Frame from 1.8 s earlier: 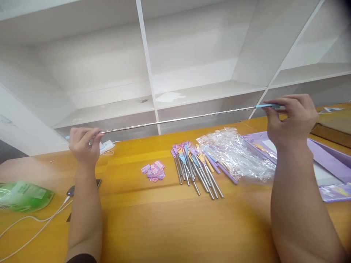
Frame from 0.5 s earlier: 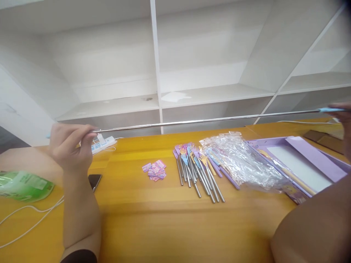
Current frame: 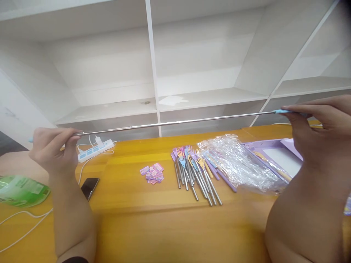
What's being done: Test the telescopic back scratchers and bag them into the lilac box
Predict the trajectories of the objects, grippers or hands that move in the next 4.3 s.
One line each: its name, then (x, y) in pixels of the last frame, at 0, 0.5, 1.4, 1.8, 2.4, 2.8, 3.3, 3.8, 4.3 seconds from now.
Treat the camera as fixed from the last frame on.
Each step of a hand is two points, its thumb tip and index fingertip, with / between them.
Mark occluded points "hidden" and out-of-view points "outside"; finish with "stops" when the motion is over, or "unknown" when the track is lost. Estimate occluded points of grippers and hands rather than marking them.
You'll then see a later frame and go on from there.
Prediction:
blue telescopic back scratcher: (170, 123) (175, 126) (163, 145) (155, 156) (153, 157) (152, 158) (153, 158) (153, 148) (157, 136)
left hand: (79, 134)/(78, 132) (95, 137)/(94, 135) (142, 148)/(145, 149) (152, 156)/(155, 156) (157, 158)/(160, 156) (158, 158)/(161, 157) (158, 158)/(160, 158) (144, 149)/(144, 149) (126, 139)/(126, 138)
right hand: (279, 109)/(281, 107) (282, 111)/(285, 110) (210, 138)/(203, 141) (193, 152)/(186, 155) (180, 156)/(175, 156) (180, 157)/(174, 157) (179, 158)/(174, 159) (188, 148)/(185, 149) (205, 135)/(201, 136)

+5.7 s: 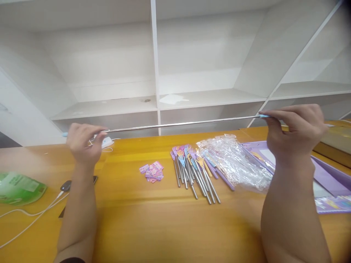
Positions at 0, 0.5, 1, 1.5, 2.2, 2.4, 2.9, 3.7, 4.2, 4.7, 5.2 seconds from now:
blue telescopic back scratcher: (175, 124) (170, 132) (161, 146) (157, 154) (169, 162) (169, 159) (169, 157) (167, 150) (172, 156) (167, 152) (193, 138)
clear plastic sleeve bag: hidden hidden hidden hidden hidden hidden (221, 153) (244, 119) (201, 123) (174, 138) (170, 134)
left hand: (107, 131)/(107, 132) (132, 138)/(132, 137) (147, 146)/(149, 147) (163, 155)/(164, 156) (174, 167)/(167, 174) (173, 165)/(166, 172) (171, 162)/(165, 169) (166, 155)/(169, 149) (180, 168)/(181, 161) (177, 163)/(172, 169) (174, 157)/(170, 166)
right hand: (260, 113)/(260, 113) (228, 124)/(225, 124) (205, 141)/(196, 142) (172, 158)/(171, 159) (186, 145)/(180, 147) (188, 139)/(190, 137) (215, 158)/(218, 155) (244, 121)/(250, 120) (200, 127)/(204, 132) (175, 142)/(176, 146) (194, 133)/(191, 140)

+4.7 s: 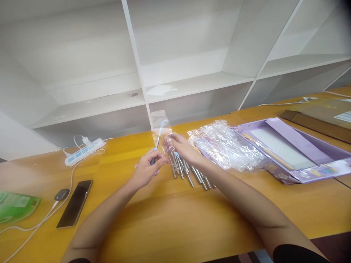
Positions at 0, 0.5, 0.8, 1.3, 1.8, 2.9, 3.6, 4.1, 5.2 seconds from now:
blue telescopic back scratcher: (156, 148) (181, 130) (164, 148) (159, 158) (162, 150) (161, 150) (162, 148) (162, 147) (179, 142)
clear plastic sleeve bag: (162, 133) (158, 129) (122, 130) (114, 131) (130, 137) (126, 136) (131, 136) (128, 136) (145, 147)
left hand: (167, 158)/(164, 164) (164, 153)/(161, 161) (128, 138)/(131, 145) (124, 139)/(130, 143) (123, 139)/(129, 137) (120, 134)/(125, 135) (124, 139)/(128, 136) (121, 140)/(127, 137) (140, 145)/(143, 150)
right hand: (162, 137)/(166, 141) (181, 124)/(180, 132) (163, 153)/(162, 160) (157, 158)/(157, 163) (161, 150)/(161, 158) (159, 149)/(160, 152) (160, 148)/(162, 150) (162, 147)/(163, 149) (163, 148)/(163, 140)

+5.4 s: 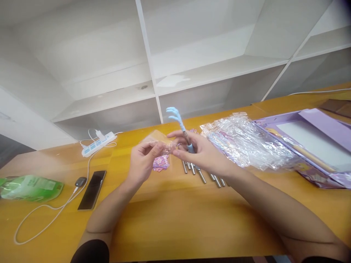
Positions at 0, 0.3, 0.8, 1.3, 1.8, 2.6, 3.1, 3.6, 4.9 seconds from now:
blue telescopic back scratcher: (188, 142) (187, 140) (185, 141) (182, 154) (185, 139) (184, 140) (180, 142) (162, 131) (147, 136)
clear plastic sleeve bag: (158, 141) (160, 143) (153, 141) (159, 139) (151, 135) (143, 131) (155, 136) (133, 125) (141, 135)
left hand: (162, 143)/(162, 147) (168, 145)/(168, 154) (164, 143)/(161, 150) (164, 149)/(170, 159) (166, 139)/(163, 142) (142, 131)/(143, 131) (160, 139)/(160, 139) (137, 127)/(137, 128) (166, 140)/(171, 146)
right hand: (170, 152)/(167, 138) (169, 145)/(169, 140) (166, 163)/(167, 138) (172, 151)/(172, 149) (168, 142)/(170, 145) (179, 139)/(186, 150) (175, 141)/(185, 152) (182, 137)/(182, 144) (181, 142)/(180, 147)

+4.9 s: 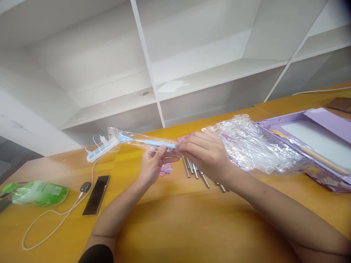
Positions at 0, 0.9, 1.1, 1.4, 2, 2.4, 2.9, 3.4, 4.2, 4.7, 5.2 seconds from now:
blue telescopic back scratcher: (148, 142) (151, 141) (151, 139) (152, 140) (149, 141) (149, 144) (153, 147) (155, 142) (166, 167) (169, 181) (169, 184)
clear plastic sleeve bag: (143, 140) (145, 137) (145, 134) (144, 135) (143, 137) (144, 141) (148, 143) (149, 139) (165, 164) (168, 176) (168, 178)
left hand: (166, 145)/(172, 150) (169, 147)/(174, 145) (178, 158)/(175, 149) (181, 164)/(179, 159) (178, 158)/(179, 148) (178, 159)/(179, 151) (178, 162)/(173, 156) (173, 159)/(174, 150) (156, 140)/(152, 137) (165, 151)/(163, 150) (166, 151)/(163, 156)
right hand: (181, 146)/(180, 152) (175, 155)/(175, 155) (175, 156)/(173, 150) (174, 159)/(172, 147) (173, 155)/(186, 153) (173, 156)/(186, 157) (176, 154)/(178, 166) (176, 156)/(184, 161) (180, 190)/(181, 189) (174, 208)/(175, 203) (174, 210)/(177, 205)

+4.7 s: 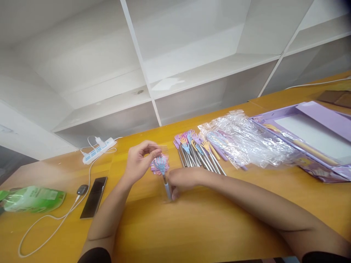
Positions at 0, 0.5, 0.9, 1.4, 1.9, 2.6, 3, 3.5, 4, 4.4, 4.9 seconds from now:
blue telescopic back scratcher: (165, 180) (165, 183) (164, 186) (160, 189) (167, 191) (162, 188) (161, 188) (163, 190) stops
clear plastic sleeve bag: (164, 175) (164, 177) (163, 180) (160, 183) (167, 186) (162, 180) (161, 180) (163, 182) (162, 183) (162, 183) (163, 186)
small pink label card: hidden hidden hidden hidden hidden hidden hidden (164, 160) (162, 159) (165, 154) (172, 137)
left hand: (160, 151)/(158, 150) (161, 151)/(158, 156) (158, 148)/(157, 159) (153, 144)/(156, 160) (159, 154)/(164, 163) (151, 145)/(152, 154) (151, 146)/(152, 155) (153, 147)/(154, 156) (152, 147)/(153, 156) (153, 147)/(154, 157) (152, 146)/(162, 154)
right hand: (172, 207)/(173, 201) (172, 209)/(174, 204) (171, 210)/(176, 205) (164, 187)/(161, 172) (166, 151)/(168, 154) (163, 165)/(158, 160) (162, 167)/(159, 166) (167, 165)/(166, 159) (163, 158)/(162, 158) (164, 150)/(167, 153) (177, 140)/(179, 126)

